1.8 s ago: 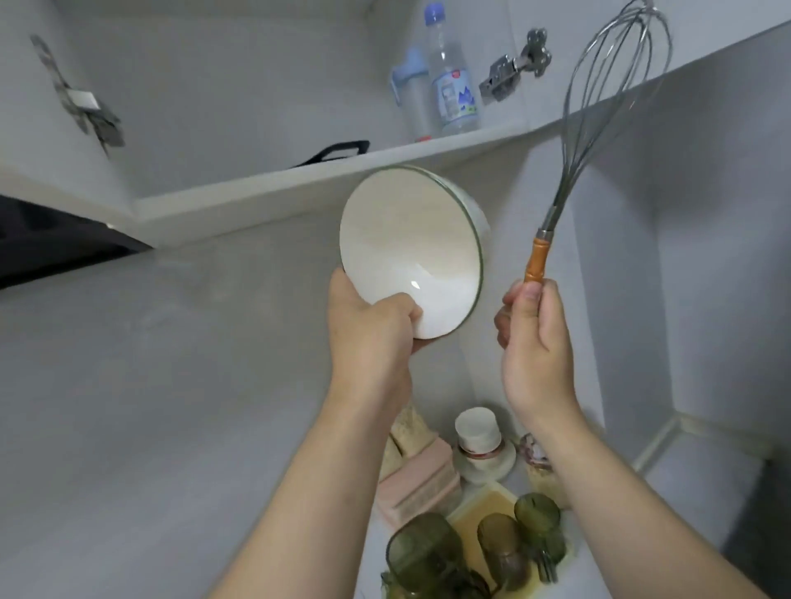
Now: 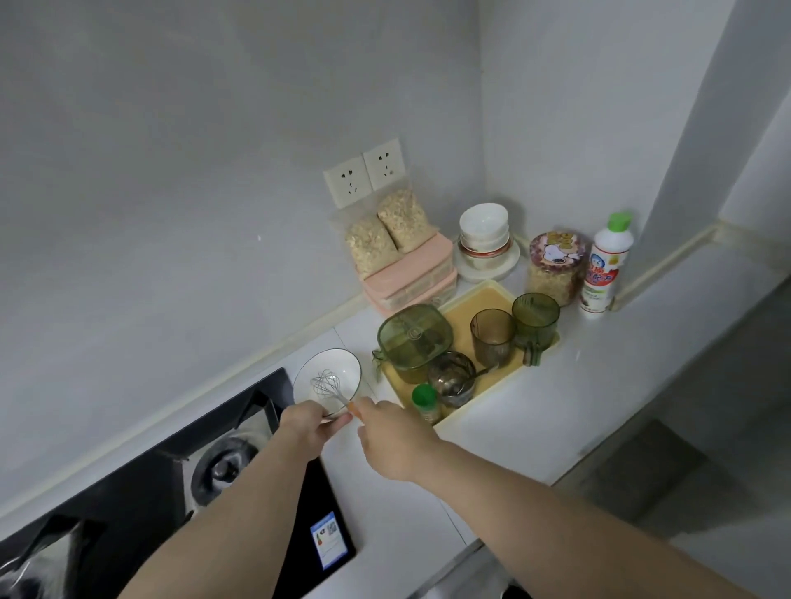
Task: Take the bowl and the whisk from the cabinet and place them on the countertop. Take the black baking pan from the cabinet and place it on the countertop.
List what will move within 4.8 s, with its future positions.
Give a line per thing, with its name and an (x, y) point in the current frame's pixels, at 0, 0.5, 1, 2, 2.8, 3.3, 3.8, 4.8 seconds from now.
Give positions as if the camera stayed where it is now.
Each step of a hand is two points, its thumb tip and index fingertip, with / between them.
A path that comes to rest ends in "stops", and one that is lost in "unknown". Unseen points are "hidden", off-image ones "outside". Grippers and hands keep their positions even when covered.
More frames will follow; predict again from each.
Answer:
wire whisk with orange handle: (339, 396) (351, 387) (354, 394) hidden hidden hidden hidden hidden
left hand: (326, 417)/(330, 407) (329, 390)/(340, 403) (339, 413)/(341, 407) unknown
right hand: (367, 430)/(359, 409) (389, 423)/(361, 385) (392, 431)/(368, 399) unknown

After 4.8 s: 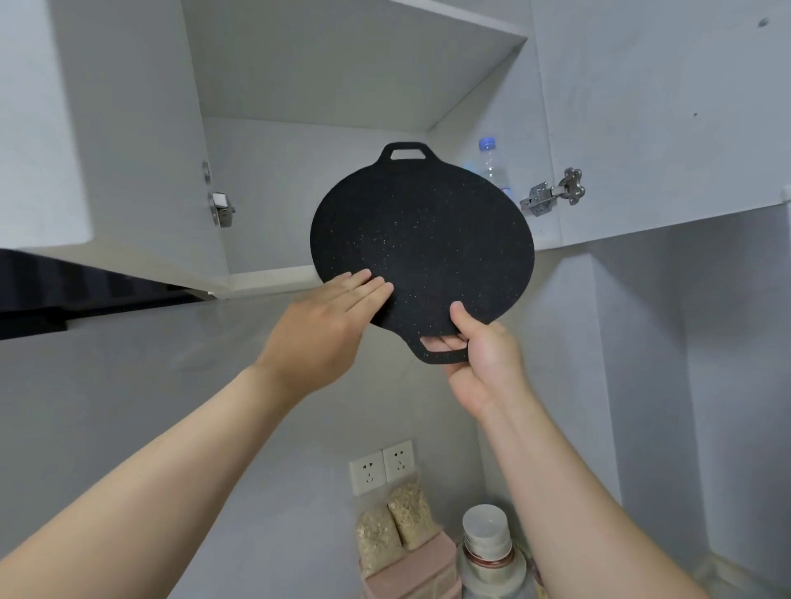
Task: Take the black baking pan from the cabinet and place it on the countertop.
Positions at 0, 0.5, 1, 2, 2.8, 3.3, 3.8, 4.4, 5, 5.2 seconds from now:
round black baking pan: (421, 247) (460, 266) (489, 284) (519, 303) (577, 295) (520, 298) (516, 282) (433, 222) (382, 192) (386, 188)
white cabinet door with black knob: (99, 130) (99, 130) (99, 130) outside (292, 73) (291, 101) (281, 27) stops
left hand: (342, 316)/(378, 285) (395, 317)/(406, 266) (381, 298)/(446, 233) (443, 179)/(487, 157) (418, 234)/(433, 175) (410, 248)/(418, 197) (418, 227)/(431, 217) (413, 313)/(413, 307) (352, 261)/(350, 242) (355, 245)/(352, 229)
right hand: (448, 307)/(442, 301) (481, 364)/(475, 348) (479, 402)/(464, 384) (506, 432)/(472, 376) (571, 429)/(527, 371) (521, 417)/(486, 372) (529, 400)/(492, 364) (486, 337)/(469, 322) (601, 245)/(595, 266) (652, 206)/(671, 219)

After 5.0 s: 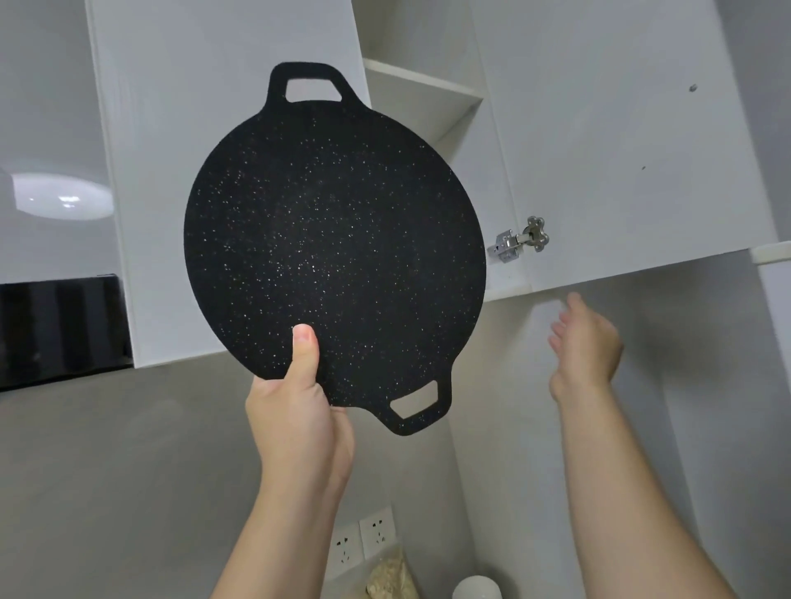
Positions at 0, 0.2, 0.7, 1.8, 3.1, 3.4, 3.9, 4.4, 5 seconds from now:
round black baking pan: (335, 253) (340, 248) (325, 230) (266, 218) (290, 322) (332, 356) (426, 394) hidden hidden
white cabinet door with black knob: (624, 130) (624, 130) (601, 115) (464, 137) (488, 148) stops
left hand: (305, 328)/(303, 307) (310, 309)/(306, 291) (295, 283)/(302, 277) (240, 283)/(247, 277) (287, 396)/(287, 390) (309, 436)/(311, 442) (392, 531)/(382, 563) unknown
right hand: (571, 295)/(567, 317) (616, 254)/(635, 265) (622, 264)/(643, 251) (482, 329)/(462, 281) (438, 494)/(404, 479) (481, 510)/(447, 498) outside/(510, 565) outside unknown

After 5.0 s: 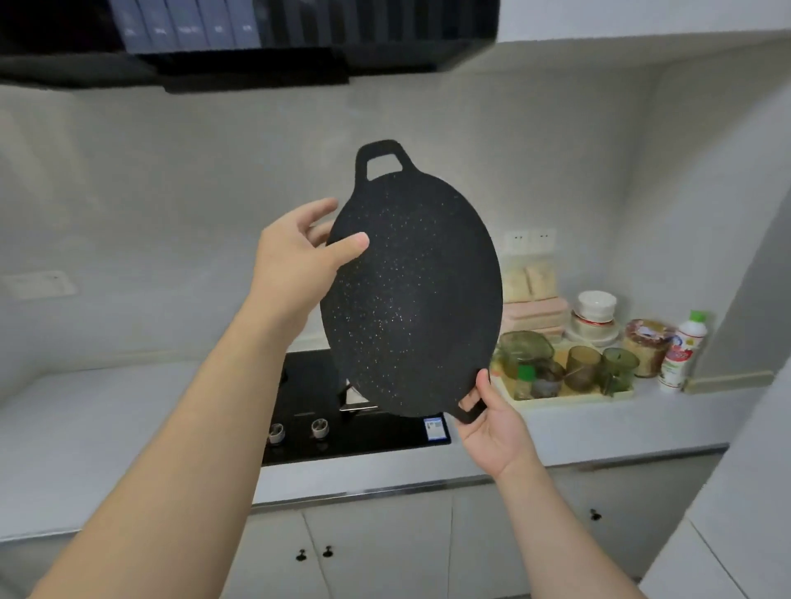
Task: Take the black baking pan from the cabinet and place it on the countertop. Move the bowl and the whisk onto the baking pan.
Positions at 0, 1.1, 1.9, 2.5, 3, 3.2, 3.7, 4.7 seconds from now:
round black baking pan: (412, 294) outside (8, 472) (18, 473) (35, 461) stops
left hand: (366, 239)/(339, 203) outside outside outside outside outside (34, 395)/(17, 412) (339, 401)/(328, 398)
right hand: (474, 373)/(464, 361) (82, 427)/(79, 426) (80, 432)/(73, 433) (81, 441)/(80, 439) (101, 414)/(117, 412) (101, 416)/(118, 410) (123, 398)/(133, 393) (397, 437)/(394, 423)

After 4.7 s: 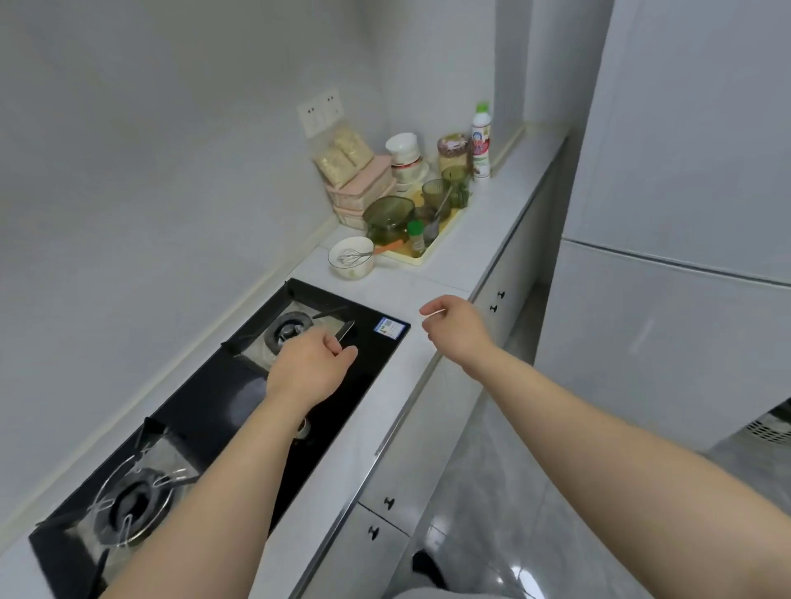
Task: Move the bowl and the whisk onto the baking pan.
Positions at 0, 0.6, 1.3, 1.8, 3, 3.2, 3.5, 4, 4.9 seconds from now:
white bowl with green rim: (352, 257) (352, 257) (358, 250) (329, 244) outside outside outside outside outside
wire whisk with orange handle: (371, 253) (371, 253) (376, 247) (355, 238) outside outside outside outside outside
left hand: (353, 345)/(337, 354) (372, 262)/(361, 225) (367, 268)/(361, 227) (345, 263)/(321, 214) outside outside outside outside outside
right hand: (437, 320)/(420, 314) (413, 239)/(414, 227) (394, 240)/(392, 244) (386, 235)/(378, 244) outside outside outside outside outside

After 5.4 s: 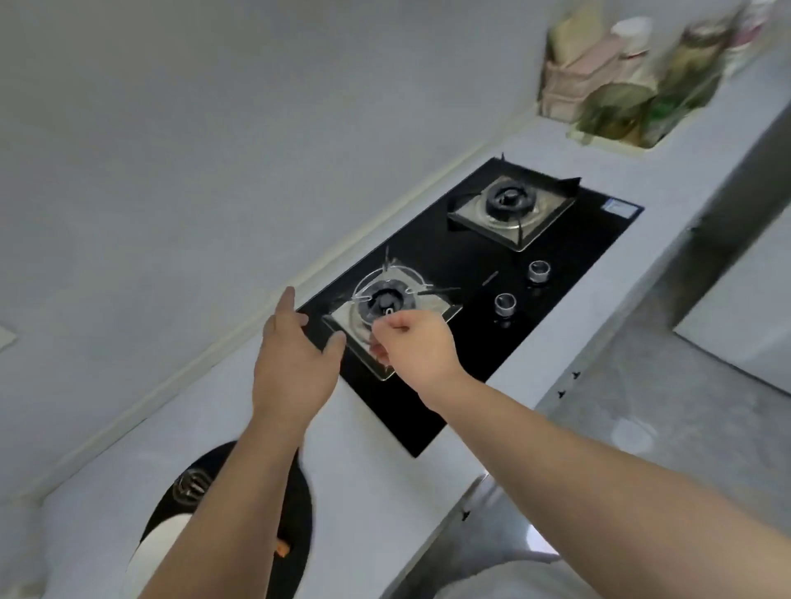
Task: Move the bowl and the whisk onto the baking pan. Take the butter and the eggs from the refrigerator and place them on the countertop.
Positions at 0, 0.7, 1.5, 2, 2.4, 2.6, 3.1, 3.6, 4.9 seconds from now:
left hand: (341, 329)/(289, 284) outside outside outside outside outside outside outside outside
right hand: (381, 332)/(372, 348) outside outside outside outside outside outside outside unknown

